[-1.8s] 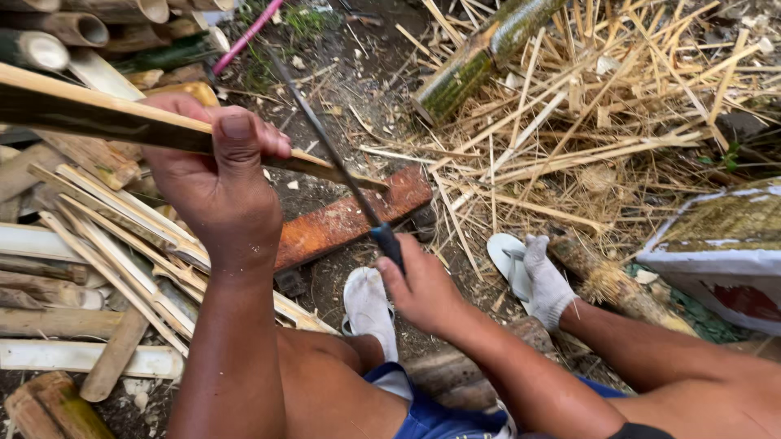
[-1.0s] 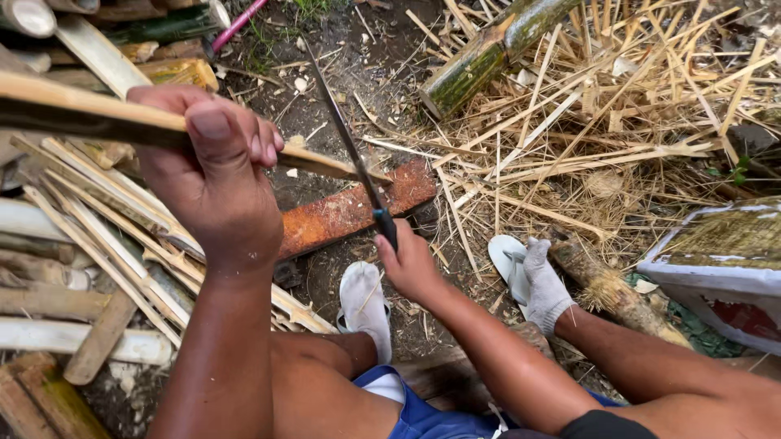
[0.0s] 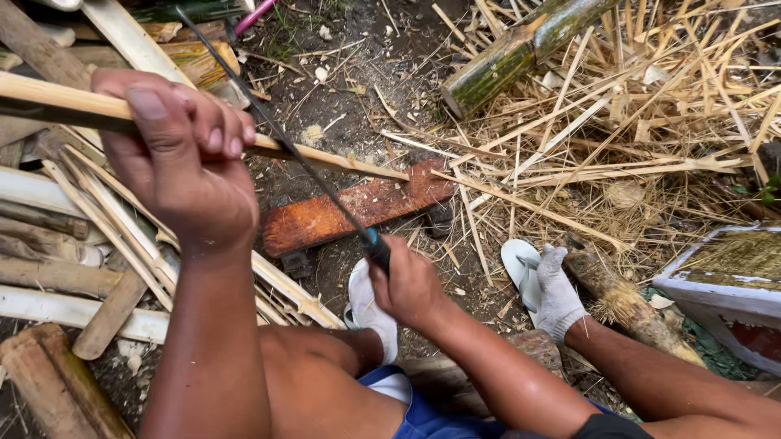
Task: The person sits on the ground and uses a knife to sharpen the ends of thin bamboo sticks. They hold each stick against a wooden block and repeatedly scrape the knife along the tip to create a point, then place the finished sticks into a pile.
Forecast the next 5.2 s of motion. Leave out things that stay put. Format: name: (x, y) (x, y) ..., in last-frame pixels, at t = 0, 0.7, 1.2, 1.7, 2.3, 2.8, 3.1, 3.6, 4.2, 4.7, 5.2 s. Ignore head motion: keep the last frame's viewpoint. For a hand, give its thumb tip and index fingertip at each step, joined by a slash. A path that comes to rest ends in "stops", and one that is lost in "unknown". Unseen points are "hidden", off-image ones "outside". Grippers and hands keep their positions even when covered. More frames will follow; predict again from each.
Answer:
long knife with dark handle: (305, 167) (411, 195) (402, 192) (338, 157) (420, 213) (423, 218) (416, 221) (340, 185) (334, 186) (358, 197) (366, 170)
bamboo strip with green back: (171, 124) (126, 118) (125, 131) (126, 127) (118, 126) (130, 113) (114, 127) (135, 168) (168, 193) (145, 182) (147, 186)
left hand: (136, 91)/(177, 126) (139, 91)/(169, 116) (153, 106)/(185, 133) (151, 102)/(172, 113) (128, 92)/(161, 113) (130, 79)/(156, 88) (90, 85)/(121, 97) (104, 137)/(159, 151) (69, 143)/(156, 183) (53, 137)/(144, 182) (33, 134)/(127, 176)
right hand: (380, 252)/(388, 232) (423, 248)/(434, 248) (419, 249)/(429, 252) (369, 230)/(383, 217) (434, 264)/(446, 265) (435, 267)/(447, 266) (429, 277)/(442, 274) (381, 286)/(389, 256) (368, 273)/(383, 251) (381, 266)/(392, 240) (389, 229)/(404, 225)

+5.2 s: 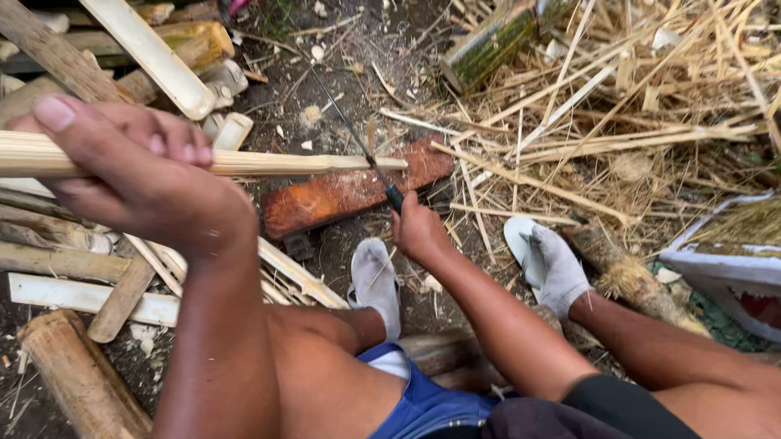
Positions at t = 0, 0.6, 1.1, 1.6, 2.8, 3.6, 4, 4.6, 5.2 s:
long knife with dark handle: (366, 152) (390, 178) (419, 198) (415, 203) (347, 145) (409, 191) (318, 185) (415, 197) (390, 185)
bamboo strip with green back: (146, 159) (127, 158) (243, 111) (160, 115) (90, 178) (90, 143) (131, 114) (130, 133) (128, 135)
left hand: (33, 104)/(126, 150) (20, 108)/(104, 151) (155, 53)/(194, 92) outside/(63, 97) outside/(77, 172) outside outside/(72, 107) outside/(60, 121) (13, 97)/(65, 138)
right hand: (390, 211)/(404, 208) (407, 234)/(418, 222) (426, 253)/(441, 235) (426, 255)/(439, 240) (374, 222)/(387, 212) (419, 233)/(431, 226) (371, 261)/(378, 232) (417, 235)/(430, 232) (404, 241)/(417, 229)

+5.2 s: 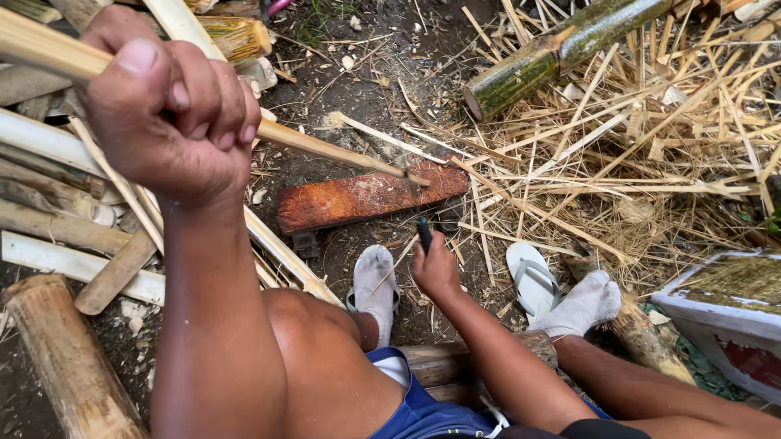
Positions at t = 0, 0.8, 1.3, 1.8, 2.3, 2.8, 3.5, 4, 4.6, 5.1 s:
long knife with dark handle: (411, 189) (418, 198) (393, 172) (429, 197) (435, 198) (335, 207) (337, 210) (409, 186) (548, 196) (532, 123)
bamboo strip with green back: (195, 104) (249, 73) (239, 75) (347, 44) (76, 218) (129, 225) (123, 243) hidden hidden hidden
pale split bamboo strip: hidden hidden hidden hidden hidden hidden (176, 232) (128, 187) (377, 22) outside
left hand: (133, 49)/(161, 95) (186, 42)/(222, 47) (192, 23)/(209, 16) (367, 39)/(363, 28) (168, 259)/(175, 263) (213, 298)/(188, 301) (218, 272)/(202, 280) (171, 202)/(158, 200) outside outside
right hand: (419, 246)/(431, 236) (420, 242)/(432, 239) (396, 230)/(408, 220) (431, 243)/(446, 241) (441, 253)/(458, 250) (376, 255)/(386, 240) (373, 256)/(382, 245) (438, 248)/(448, 240) (517, 240)/(523, 246) (538, 268)/(547, 234)

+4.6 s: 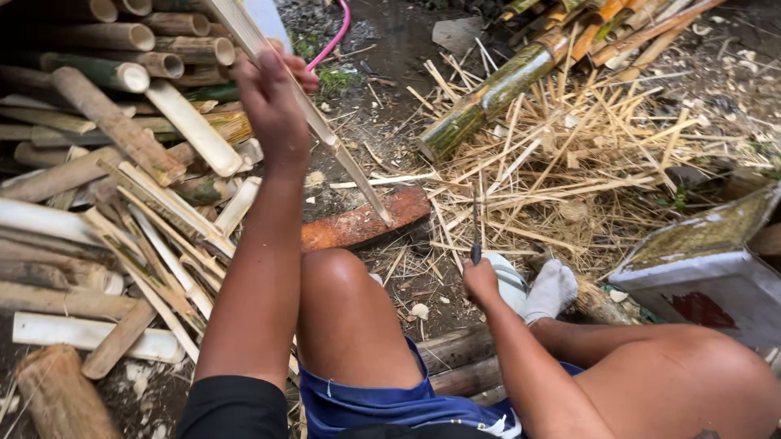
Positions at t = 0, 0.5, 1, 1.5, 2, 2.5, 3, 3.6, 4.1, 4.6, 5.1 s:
long knife with dark handle: (476, 219) (414, 147) (435, 120) (387, 133) (383, 134) (398, 138) (400, 147) (371, 156) (406, 192) (419, 224) (449, 212)
pale split bamboo strip: (299, 98) (311, 59) (317, 66) (330, 68) (334, 61) (354, 63) (334, 58) (324, 70) (321, 79) (297, 81) (300, 58)
left hand: (264, 58)/(279, 52) outside (295, 51)/(327, 59) (312, 60)/(335, 64) (324, 62)/(345, 65) (314, 48)/(330, 52) (293, 30)/(311, 38) (250, 32)/(268, 41) (255, 43)/(269, 50) (238, 27)/(250, 36) outside/(267, 10)
right hand: (459, 259)/(467, 265) (441, 246)/(448, 225) (453, 253)/(459, 238) (427, 235)/(439, 229) (430, 247)/(438, 228) (423, 224)/(440, 215) (415, 207)/(419, 212) (400, 224)/(404, 216) (418, 235)/(430, 237) (430, 261)/(440, 261) (440, 236)/(436, 244)

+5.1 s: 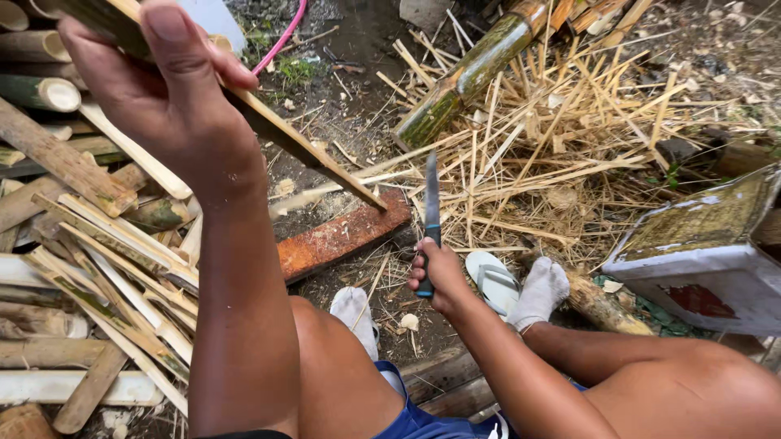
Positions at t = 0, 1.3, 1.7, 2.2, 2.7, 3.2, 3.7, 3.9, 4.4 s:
long knife with dark handle: (432, 213) (277, 167) (288, 156) (359, 201) (378, 207) (403, 235) (351, 186) (345, 185) (328, 226)
pale split bamboo strip: (220, 85) (199, 141) (187, 134) (162, 136) (148, 131) (150, 113) (195, 149) (229, 146) (238, 163)
left hand: (160, 18)/(168, 28) (75, 80)/(128, 104) (43, 79)/(113, 107) (58, 75)/(117, 102) (22, 69)/(84, 96) (24, 41)/outside (21, 85)/(112, 105) (117, 92)/(180, 114) (122, 116)/(188, 130)
right hand: (424, 240)/(421, 248) (359, 263)/(368, 244) (370, 256)/(377, 243) (372, 247)/(379, 238) (389, 243)/(402, 243) (418, 280)/(429, 278) (405, 291)/(412, 265) (390, 279)/(401, 249) (393, 290)/(402, 261)

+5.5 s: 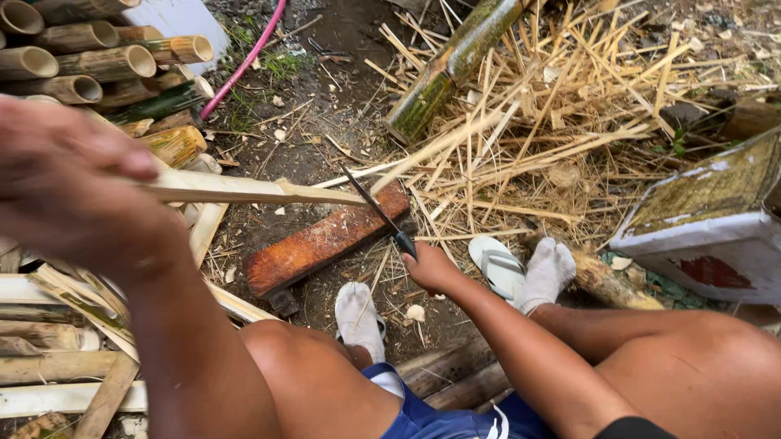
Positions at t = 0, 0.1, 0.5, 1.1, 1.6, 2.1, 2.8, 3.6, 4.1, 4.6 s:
long knife with dark handle: (381, 212) (376, 213) (370, 212) (343, 214) (365, 229) (401, 239) (302, 197) (350, 209) (393, 236) (325, 200)
pale split bamboo strip: (153, 185) (156, 188) (147, 177) (142, 189) (126, 193) (110, 192) (148, 199) (97, 197) (102, 192) (130, 190)
left hand: outside/(76, 169) (7, 152)/(86, 169) (6, 145)/(76, 163) (6, 147)/(70, 181) outside/(49, 188) outside (1, 187)/(59, 183) outside outside/(27, 178) outside/(73, 196)
right hand: (402, 255)/(414, 255) (399, 262)/(409, 265) (381, 252)/(396, 248) (375, 255)/(383, 246) (392, 262)/(399, 254) (419, 288)/(430, 278) (346, 274)/(363, 262) (380, 265)/(391, 262) (410, 277)/(422, 278) (349, 266)/(366, 259)

